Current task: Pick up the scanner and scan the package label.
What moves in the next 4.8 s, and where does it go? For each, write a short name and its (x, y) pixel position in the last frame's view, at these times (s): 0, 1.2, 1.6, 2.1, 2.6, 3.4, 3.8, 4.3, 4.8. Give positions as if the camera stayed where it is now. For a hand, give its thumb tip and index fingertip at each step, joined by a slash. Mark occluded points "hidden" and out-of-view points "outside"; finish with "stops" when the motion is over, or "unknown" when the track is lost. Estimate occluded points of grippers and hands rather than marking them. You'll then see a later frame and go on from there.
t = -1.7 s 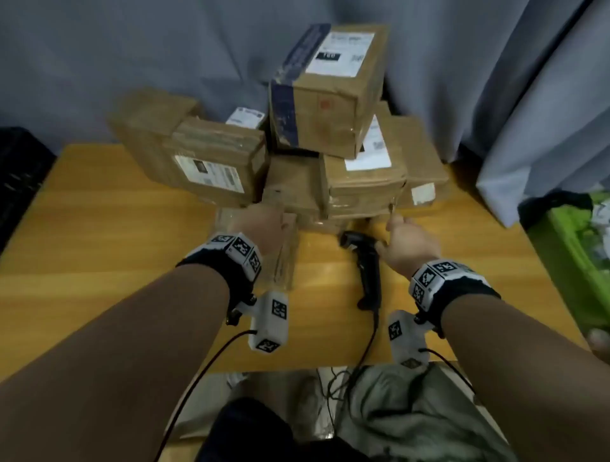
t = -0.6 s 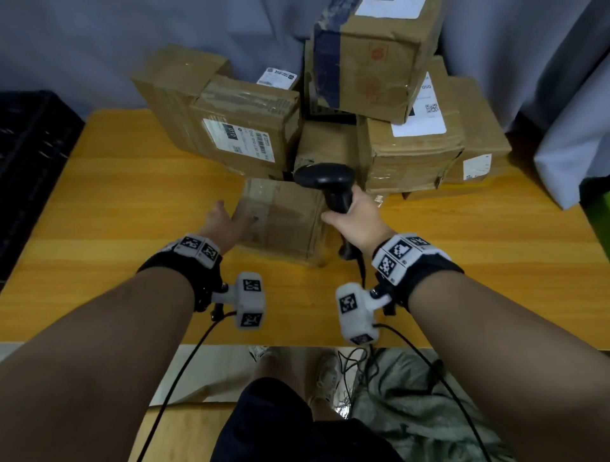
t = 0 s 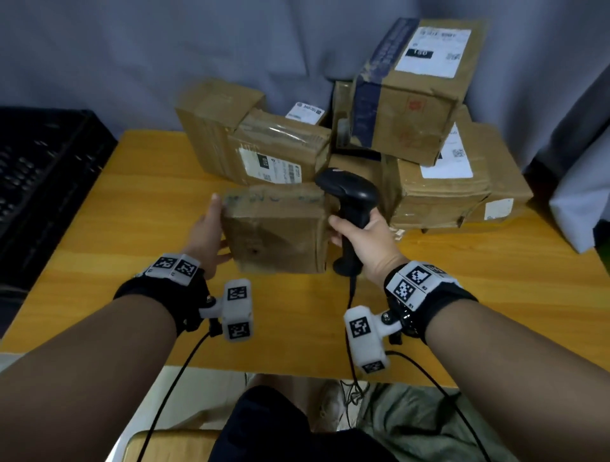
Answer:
black handheld barcode scanner: (353, 211) (288, 218) (277, 221) (310, 84) (330, 87) outside outside outside (270, 43)
flat cardboard box labeled 010: (276, 230) (248, 219) (242, 207) (241, 126) (269, 133) (241, 28) (239, 25) (245, 19) (231, 66)
left hand: (221, 196)/(230, 212) (226, 219)/(218, 224) (216, 194)/(212, 186) (197, 61)/(183, 36) (236, 106)/(231, 61) outside outside outside (157, 24)/(174, 52)
right hand: (329, 220)/(339, 204) (277, 229)/(282, 226) (265, 231)/(267, 229) (284, 90)/(301, 84) (314, 85)/(330, 79) outside outside outside/(253, 9) (243, 46)/(270, 24)

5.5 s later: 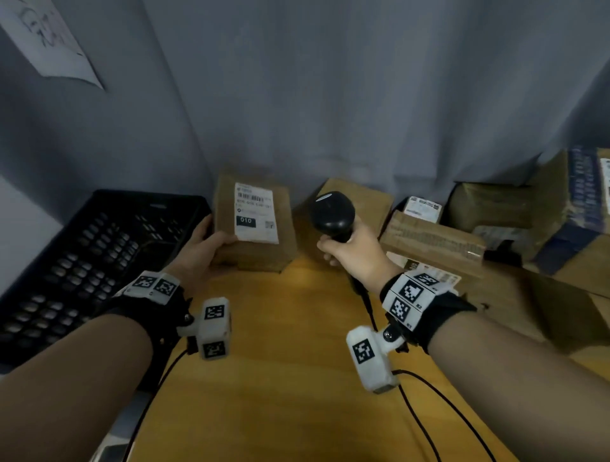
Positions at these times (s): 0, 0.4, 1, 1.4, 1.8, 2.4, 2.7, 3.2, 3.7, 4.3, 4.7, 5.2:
black handheld barcode scanner: (339, 229) (302, 250) (302, 246) (346, 221) (399, 224) (383, 243) (371, 290) (354, 302) (373, 298) (358, 270) stops
flat cardboard box labeled 010: (254, 224) (244, 245) (235, 225) stops
tall cardboard box labeled 150: (360, 205) (360, 205) (360, 205) (360, 205) (344, 222) (318, 260) (319, 292) (311, 304) (321, 307) (324, 314) stops
left hand: (238, 234)/(220, 214) (226, 258)/(210, 245) (248, 247)/(259, 227) (288, 220)/(284, 205) (327, 216)/(326, 212) (294, 210)/(273, 237) (293, 278)/(279, 283) (324, 295)/(289, 291) (313, 316)/(307, 312) (273, 257)/(271, 260) (263, 264)/(263, 267) (270, 264)/(270, 265)
right hand: (319, 244)/(328, 224) (285, 260)/(298, 243) (291, 258)/(304, 238) (327, 229)/(342, 210) (378, 224)/(393, 214) (356, 241)/(360, 242) (347, 295)/(353, 292) (332, 310)/(329, 298) (348, 298)/(353, 287) (332, 267)/(343, 285) (331, 268)/(344, 283) (327, 271)/(342, 283)

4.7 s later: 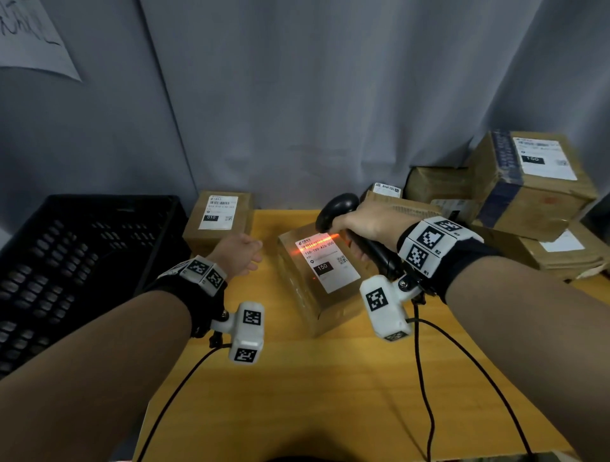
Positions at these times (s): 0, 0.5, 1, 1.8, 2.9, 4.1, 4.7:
black handheld barcode scanner: (352, 229) (349, 231) (359, 243) (310, 224) (451, 214) (431, 183) (442, 179)
tall cardboard box labeled 150: (324, 274) (324, 274) (324, 272) (274, 209) (275, 201) stops
taped cardboard box labeled 010: (402, 207) (402, 207) (402, 207) (402, 207) (401, 225) (387, 192) (347, 185)
left hand: (261, 241)/(259, 246) (269, 239)/(265, 243) (293, 258)/(278, 256) (275, 230)/(266, 210) (398, 230)/(396, 186) (368, 209)/(362, 216) (349, 189)/(325, 199)
right hand: (331, 229)/(342, 241) (328, 233)/(339, 244) (345, 251)/(347, 245) (294, 228)/(299, 219) (434, 214)/(444, 201) (405, 182)/(425, 166) (421, 167)/(421, 179)

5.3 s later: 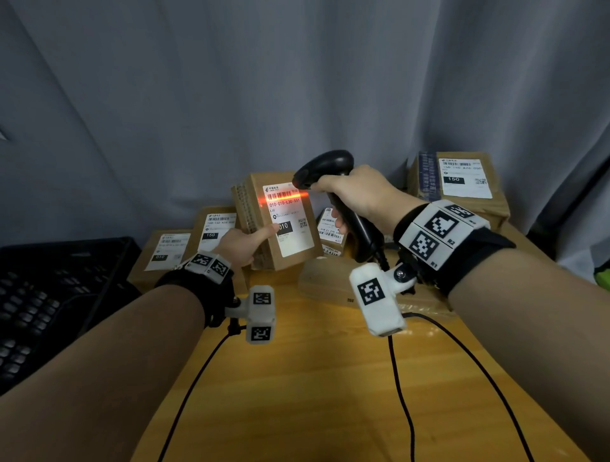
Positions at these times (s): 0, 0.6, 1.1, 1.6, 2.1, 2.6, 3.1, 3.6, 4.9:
black handheld barcode scanner: (338, 191) (339, 194) (323, 262) (301, 261) (333, 253) (356, 254) (391, 271) (411, 285) (401, 247)
taped cardboard box labeled 010: (278, 220) (281, 222) (279, 257) (266, 248) (269, 241) (273, 237) (277, 241) stops
small cardboard box labeled 122: (326, 280) (326, 280) (326, 280) (326, 280) (326, 280) (326, 280) (347, 267) (377, 295) (354, 253)
left hand: (277, 225)/(263, 234) (280, 226)/(264, 238) (273, 268)/(270, 271) (259, 268)/(252, 253) (264, 261)/(271, 259) (292, 260)/(286, 249) (336, 292)/(326, 257) (358, 324)/(337, 285) (344, 268)/(332, 249)
right hand: (312, 183)/(325, 200) (312, 186)/(324, 201) (299, 262)/(307, 256) (284, 263)/(290, 263) (320, 257)/(324, 253) (343, 260)/(345, 257) (378, 274)/(379, 272) (398, 289)/(401, 291) (377, 251)/(386, 235)

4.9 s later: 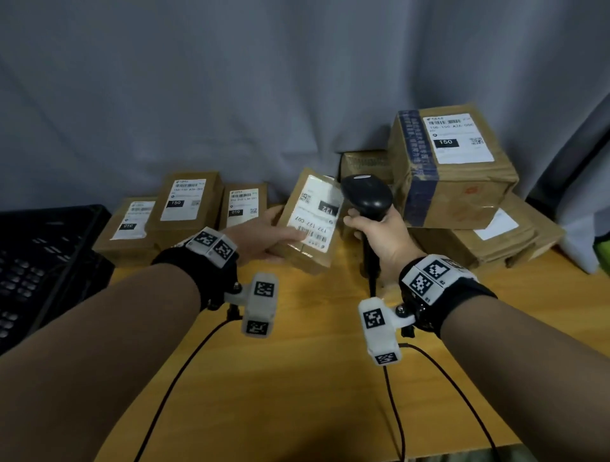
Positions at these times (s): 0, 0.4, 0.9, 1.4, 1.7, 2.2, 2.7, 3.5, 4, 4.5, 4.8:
black handheld barcode scanner: (370, 214) (356, 211) (347, 227) (358, 227) (355, 224) (358, 265) (357, 266) (364, 250) (352, 236) (359, 223) (350, 196)
small cardboard box labeled 122: (311, 220) (307, 246) (301, 253) (308, 255) (312, 282) (320, 287) (322, 281) (313, 262) (304, 232) (305, 222) (283, 224)
left hand: (306, 237)/(297, 216) (288, 256)/(292, 209) (301, 230)/(296, 183) (322, 217)/(321, 169) (305, 236)/(296, 213) (314, 306)/(285, 265) (320, 306)/(302, 266) (305, 271)/(286, 248) (304, 243)/(286, 215) (296, 250)/(276, 199) (283, 236)/(279, 228)
right hand: (342, 218)/(355, 201) (330, 228)/(330, 204) (318, 250)/(314, 222) (330, 239)/(327, 218) (332, 232)/(335, 220) (337, 272)/(339, 266) (339, 273)/(339, 262) (342, 252)/(348, 248) (328, 231)/(331, 232) (335, 210)/(339, 211) (326, 186)/(333, 196)

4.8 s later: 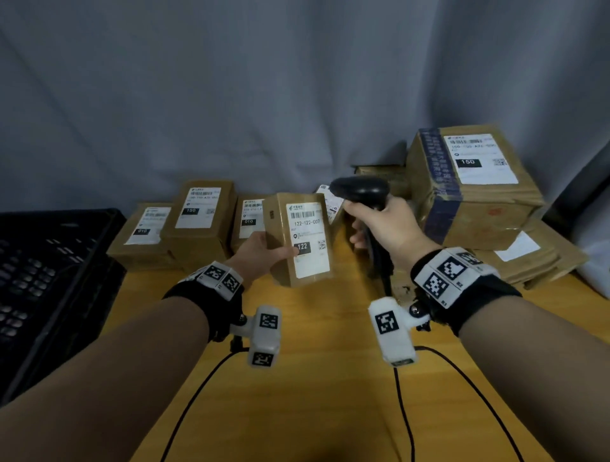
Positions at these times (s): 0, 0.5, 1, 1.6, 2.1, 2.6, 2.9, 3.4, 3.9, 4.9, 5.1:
black handheld barcode scanner: (369, 213) (355, 204) (349, 209) (353, 228) (356, 230) (357, 208) (353, 205) (358, 244) (275, 202) (220, 222) (239, 225)
small cardboard box labeled 122: (299, 238) (288, 232) (290, 232) (290, 234) (298, 232) (295, 234) (294, 232) (287, 225) (199, 169) (122, 212) (115, 210)
left hand: (299, 250)/(294, 241) (288, 242)/(278, 235) (289, 242)/(284, 235) (288, 243)/(286, 236) (295, 243)/(293, 236) (295, 245)/(290, 237) (296, 243)/(286, 235) (270, 227)/(264, 233) (183, 192)/(182, 191) (124, 219)/(109, 222) (156, 202)/(150, 198)
right hand: (345, 202)/(351, 213) (331, 195)/(339, 214) (323, 200)/(332, 219) (328, 220)/(337, 239) (334, 228)/(338, 246) (326, 207)/(336, 219) (326, 205)/(335, 219) (330, 237)/(336, 233) (248, 200)/(259, 195) (197, 219)/(211, 224) (218, 222)/(228, 225)

